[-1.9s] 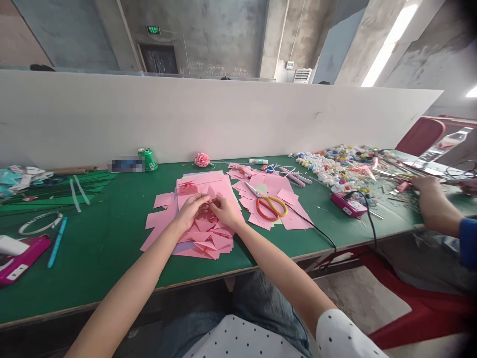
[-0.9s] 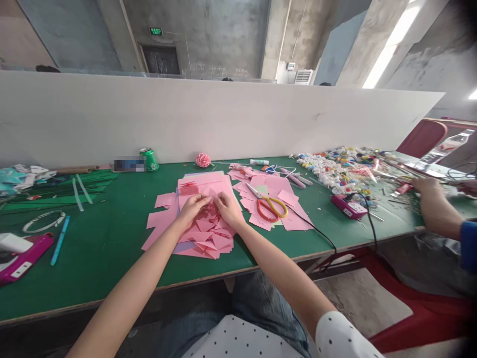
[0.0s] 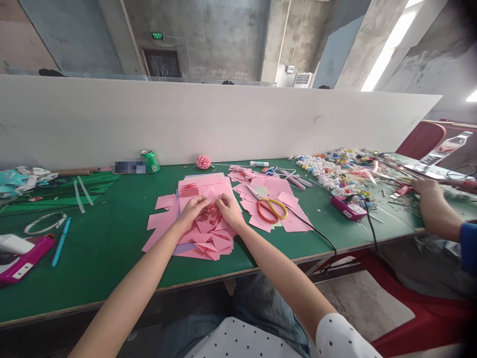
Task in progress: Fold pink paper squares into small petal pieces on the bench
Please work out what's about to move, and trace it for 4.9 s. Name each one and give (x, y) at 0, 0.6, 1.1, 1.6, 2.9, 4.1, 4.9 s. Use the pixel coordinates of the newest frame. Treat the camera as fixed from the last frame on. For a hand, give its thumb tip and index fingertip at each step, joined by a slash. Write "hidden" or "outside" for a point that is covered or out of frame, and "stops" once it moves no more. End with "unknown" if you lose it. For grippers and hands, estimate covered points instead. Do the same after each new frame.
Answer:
right hand: (218, 199)/(217, 204) (219, 200)/(218, 205) (215, 198)/(216, 205) (213, 200)/(212, 204) (219, 189)/(219, 213) (217, 190)/(217, 212) (213, 195)/(218, 214)

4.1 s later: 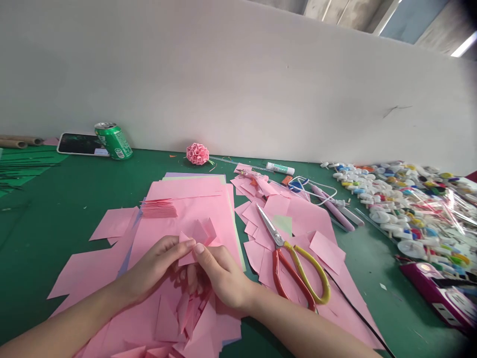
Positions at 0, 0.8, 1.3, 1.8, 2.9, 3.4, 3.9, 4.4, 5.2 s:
folded pink paper piece: (195, 244) (193, 246) (189, 253) (207, 249) (198, 232) (195, 231) (197, 232) (198, 227) (194, 221)
left hand: (195, 241)/(192, 277) (190, 235)/(189, 271) (191, 238)/(190, 256) (191, 251)/(201, 253) (196, 239)/(201, 241) (192, 231)/(190, 215) (201, 241)/(199, 216) (191, 228)/(197, 220) (183, 225)/(185, 236)
right hand: (198, 242)/(193, 290) (189, 253)/(194, 291) (194, 252)/(195, 240) (217, 254)/(211, 237) (209, 229)/(206, 236) (201, 225)/(207, 239) (203, 224)/(213, 237) (203, 224)/(211, 236) (207, 222)/(213, 236)

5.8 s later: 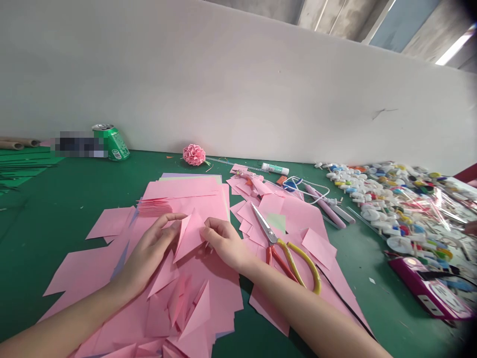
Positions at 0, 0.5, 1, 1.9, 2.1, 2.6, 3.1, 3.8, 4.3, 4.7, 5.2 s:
left hand: (180, 224)/(186, 215) (178, 221)/(187, 217) (177, 224)/(185, 215) (183, 225)/(190, 217) (189, 229)/(192, 219) (193, 233)/(194, 222) (195, 232)/(195, 222) (186, 228)/(192, 218) (188, 228)/(192, 216) (183, 224)/(189, 212) (176, 224)/(188, 212)
right hand: (197, 229)/(205, 240) (199, 233)/(204, 243) (200, 235)/(203, 245) (199, 237)/(206, 246) (199, 238)/(207, 247) (200, 240)/(210, 247) (199, 240)/(210, 247) (199, 236)/(206, 245) (199, 237)/(205, 245) (199, 234)/(202, 244) (199, 232)/(202, 243)

